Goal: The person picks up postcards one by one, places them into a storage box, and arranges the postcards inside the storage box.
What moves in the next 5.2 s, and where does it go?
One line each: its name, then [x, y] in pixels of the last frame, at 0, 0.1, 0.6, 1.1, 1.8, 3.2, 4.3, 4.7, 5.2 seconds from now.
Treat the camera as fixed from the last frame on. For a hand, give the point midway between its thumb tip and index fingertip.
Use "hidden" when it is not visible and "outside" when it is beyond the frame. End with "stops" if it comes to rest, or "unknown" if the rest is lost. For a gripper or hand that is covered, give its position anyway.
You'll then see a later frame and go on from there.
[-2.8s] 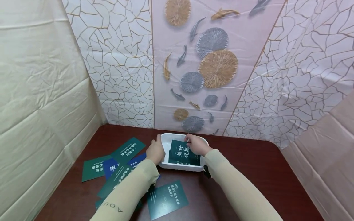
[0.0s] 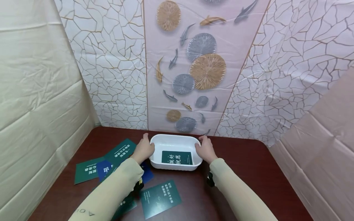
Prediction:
green postcard with three text lines and small drawing: [161, 198] [161, 198] [161, 198] [161, 198] [162, 199] [162, 198] [164, 201] [171, 182] [174, 144]
left hand: [154, 138] [152, 138] [154, 174] [156, 193] [152, 196] [155, 195] [161, 189] [166, 171] [167, 142]
right hand: [201, 140] [201, 141] [201, 149] stops

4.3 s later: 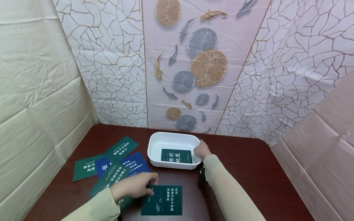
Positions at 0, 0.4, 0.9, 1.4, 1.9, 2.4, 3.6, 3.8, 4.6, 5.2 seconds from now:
green postcard with three text lines and small drawing: [162, 200] [170, 182] [173, 143] [173, 146] [177, 151] [178, 155] stops
left hand: [159, 189] [165, 171] [167, 141] [171, 139] [175, 143] [175, 151] [175, 148] [169, 146] [137, 168] [122, 159]

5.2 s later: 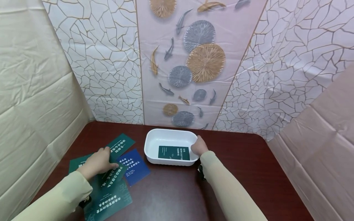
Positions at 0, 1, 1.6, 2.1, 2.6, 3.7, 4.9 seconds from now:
green postcard with two short text lines: [118, 147] [118, 147] [118, 147] [119, 146] [120, 144] [120, 136] [166, 134]
left hand: [118, 157] [112, 155] [112, 152] [112, 151] [115, 149] [114, 132] [159, 129]

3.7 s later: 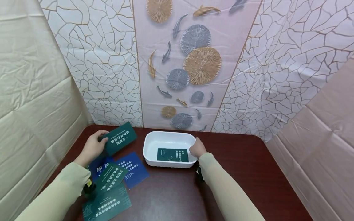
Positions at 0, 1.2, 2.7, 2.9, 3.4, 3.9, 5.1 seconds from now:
green postcard with two short text lines: [119, 138] [164, 136] [174, 152] [174, 153] stops
left hand: [113, 134] [157, 131] [169, 147] [169, 148] [170, 151] [170, 151] [152, 146]

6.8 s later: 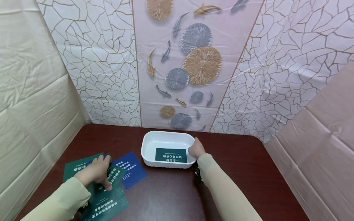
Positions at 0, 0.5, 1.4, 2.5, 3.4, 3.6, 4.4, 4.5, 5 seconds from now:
green postcard with two long text lines: [108, 179] [108, 179] [106, 179] [104, 175] [127, 139] [142, 129] [169, 144] [169, 145] [172, 150]
left hand: [116, 172] [116, 171] [113, 174] [112, 157] [132, 124] [143, 118] [172, 134] [173, 136] [172, 143]

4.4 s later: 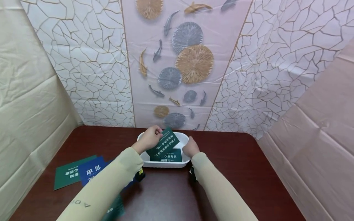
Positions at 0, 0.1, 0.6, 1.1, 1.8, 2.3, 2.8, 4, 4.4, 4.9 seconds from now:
green postcard with two long text lines: [163, 144] [163, 145] [166, 150] [167, 152] [167, 154] stops
left hand: [166, 134] [167, 135] [166, 143] [163, 145] [164, 147] [165, 150] [165, 151] [158, 146] [140, 150] [121, 180]

